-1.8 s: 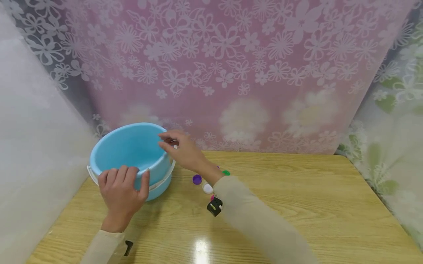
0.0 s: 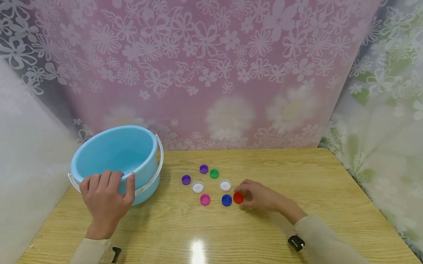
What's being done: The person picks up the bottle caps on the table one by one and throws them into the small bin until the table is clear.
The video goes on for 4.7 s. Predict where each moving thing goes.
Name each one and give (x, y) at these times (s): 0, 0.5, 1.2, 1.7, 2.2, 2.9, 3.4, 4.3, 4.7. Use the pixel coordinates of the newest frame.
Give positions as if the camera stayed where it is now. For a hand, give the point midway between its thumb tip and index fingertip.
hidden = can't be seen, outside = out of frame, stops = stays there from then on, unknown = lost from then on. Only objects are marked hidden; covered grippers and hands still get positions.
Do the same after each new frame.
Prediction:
red bottle cap: (239, 198) (239, 197) (240, 196) (244, 182) (243, 170) (226, 156) (212, 149) (180, 140) (161, 139)
right hand: (241, 199) (243, 198) (243, 197) (248, 184) (246, 170) (229, 157) (216, 151) (183, 141) (165, 140)

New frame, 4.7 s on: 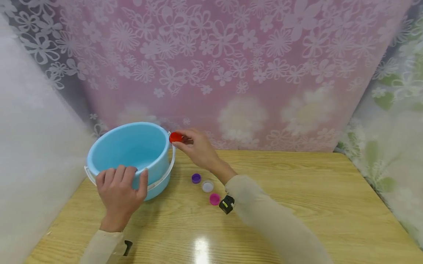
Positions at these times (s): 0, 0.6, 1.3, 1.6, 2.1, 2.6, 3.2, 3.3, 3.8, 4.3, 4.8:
red bottle cap: (175, 137) (152, 136) (146, 140) (147, 140) (137, 166) stops
right hand: (179, 138) (156, 137) (151, 142) (151, 142) (154, 140) (192, 134) (234, 149) (237, 154) (243, 175) (242, 182) (241, 185)

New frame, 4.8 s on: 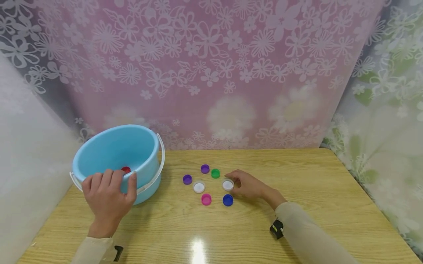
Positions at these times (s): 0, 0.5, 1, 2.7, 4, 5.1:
white bottle cap: (227, 185) (227, 185) (228, 185) (227, 154) (184, 132) (130, 141)
right hand: (232, 183) (230, 185) (230, 185) (231, 154) (187, 133) (135, 141)

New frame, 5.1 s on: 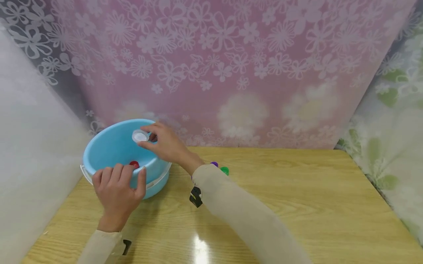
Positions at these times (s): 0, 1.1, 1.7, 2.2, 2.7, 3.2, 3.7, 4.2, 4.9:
blue bottle cap: (237, 200) (237, 200) (237, 200) (237, 200) (237, 200) (237, 200) (238, 200) (239, 198) (239, 190)
right hand: (145, 136) (145, 139) (158, 133) (221, 142) (246, 180) (241, 197) (241, 199) (241, 199) (242, 189)

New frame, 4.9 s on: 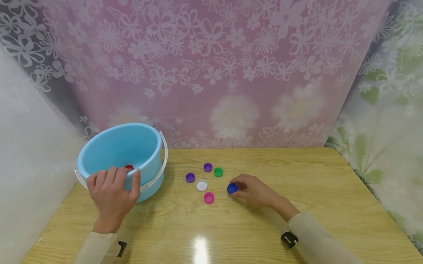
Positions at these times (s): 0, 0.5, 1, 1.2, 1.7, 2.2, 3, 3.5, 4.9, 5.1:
light blue plastic bucket: (120, 161) (120, 161) (120, 162) (120, 161) (125, 163) stops
blue bottle cap: (232, 188) (232, 165) (231, 147) (229, 145) (231, 143) (225, 139) (175, 130) (143, 137) hidden hidden
left hand: (135, 174) (135, 174) (134, 175) (135, 174) (139, 175) (143, 176) stops
right hand: (235, 188) (236, 166) (234, 148) (234, 146) (235, 143) (229, 140) (179, 130) (149, 138) (144, 144) (146, 143)

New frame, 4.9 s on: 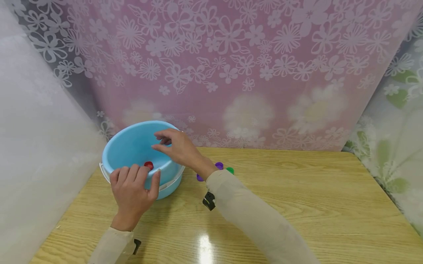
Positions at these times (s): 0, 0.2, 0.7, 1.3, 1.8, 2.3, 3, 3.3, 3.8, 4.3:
green bottle cap: (230, 171) (230, 171) (230, 171) (230, 171) (230, 171) (232, 172) (232, 173) (232, 173) (232, 172) (230, 152)
right hand: (159, 142) (160, 141) (199, 134) (231, 153) (234, 168) (234, 170) (234, 172) (235, 172) (234, 171) (233, 151)

